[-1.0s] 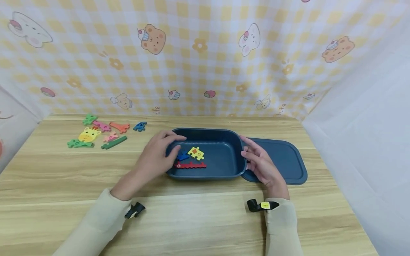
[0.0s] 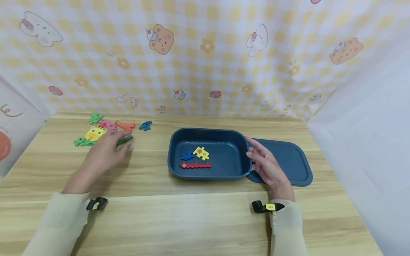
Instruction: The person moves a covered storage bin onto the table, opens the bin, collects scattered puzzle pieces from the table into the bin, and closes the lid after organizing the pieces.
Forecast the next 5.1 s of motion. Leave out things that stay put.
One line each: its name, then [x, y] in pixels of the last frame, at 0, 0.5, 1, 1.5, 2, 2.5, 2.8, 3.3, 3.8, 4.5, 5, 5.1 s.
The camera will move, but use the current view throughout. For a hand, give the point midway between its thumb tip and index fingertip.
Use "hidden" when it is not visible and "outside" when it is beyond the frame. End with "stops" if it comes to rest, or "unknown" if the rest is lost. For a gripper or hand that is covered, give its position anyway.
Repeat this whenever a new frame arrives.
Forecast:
long dark green puzzle piece: [124, 141] [121, 141] [122, 144] [123, 144] [125, 144] [132, 142] [146, 138] [172, 137] [184, 139] [198, 144] [206, 148] [207, 149]
left hand: [129, 139] [126, 141] [121, 143] [122, 144] [121, 144] [129, 143] [142, 138] [169, 136] [182, 139] [195, 144] [202, 148] [203, 149]

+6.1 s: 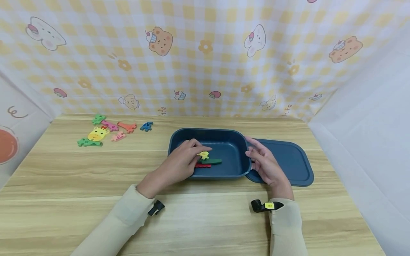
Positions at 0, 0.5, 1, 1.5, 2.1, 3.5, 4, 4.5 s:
left hand: [203, 155] [200, 151] [187, 139] [166, 124] [154, 123] [147, 128] stops

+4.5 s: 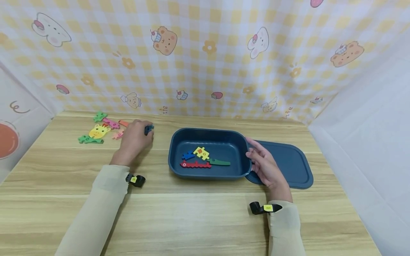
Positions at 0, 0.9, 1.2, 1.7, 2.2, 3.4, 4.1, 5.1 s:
teal blue puzzle piece: [148, 129] [149, 128] [152, 128] [157, 127] [165, 127] [184, 139] [190, 145] [190, 151]
left hand: [149, 128] [150, 127] [153, 126] [159, 126] [169, 127] [190, 138] [196, 144] [174, 127]

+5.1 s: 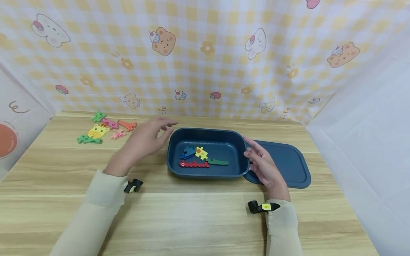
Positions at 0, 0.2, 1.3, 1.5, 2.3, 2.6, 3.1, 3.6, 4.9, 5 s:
left hand: [173, 127] [164, 125] [126, 123] [126, 126] [122, 132] [122, 133] [121, 131] [123, 131] [138, 126] [141, 126]

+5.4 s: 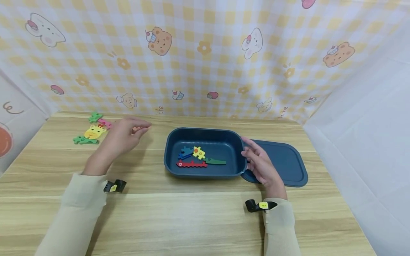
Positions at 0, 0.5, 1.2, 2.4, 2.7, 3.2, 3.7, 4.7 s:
light pink puzzle piece: [137, 129] [153, 134] [166, 139] [185, 154] [191, 158] stops
left hand: [146, 127] [162, 133] [174, 139] [190, 151] [191, 150] [173, 134] [145, 123] [127, 128]

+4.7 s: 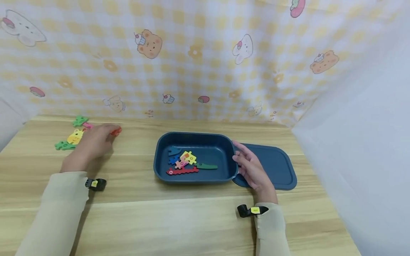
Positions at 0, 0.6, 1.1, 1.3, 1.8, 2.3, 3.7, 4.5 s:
orange puzzle piece: [115, 132] [117, 133] [119, 134] [118, 135] [119, 135] [121, 138] [148, 140] [166, 147]
left hand: [115, 132] [116, 133] [116, 133] [116, 133] [117, 135] [119, 139] [150, 139] [168, 146]

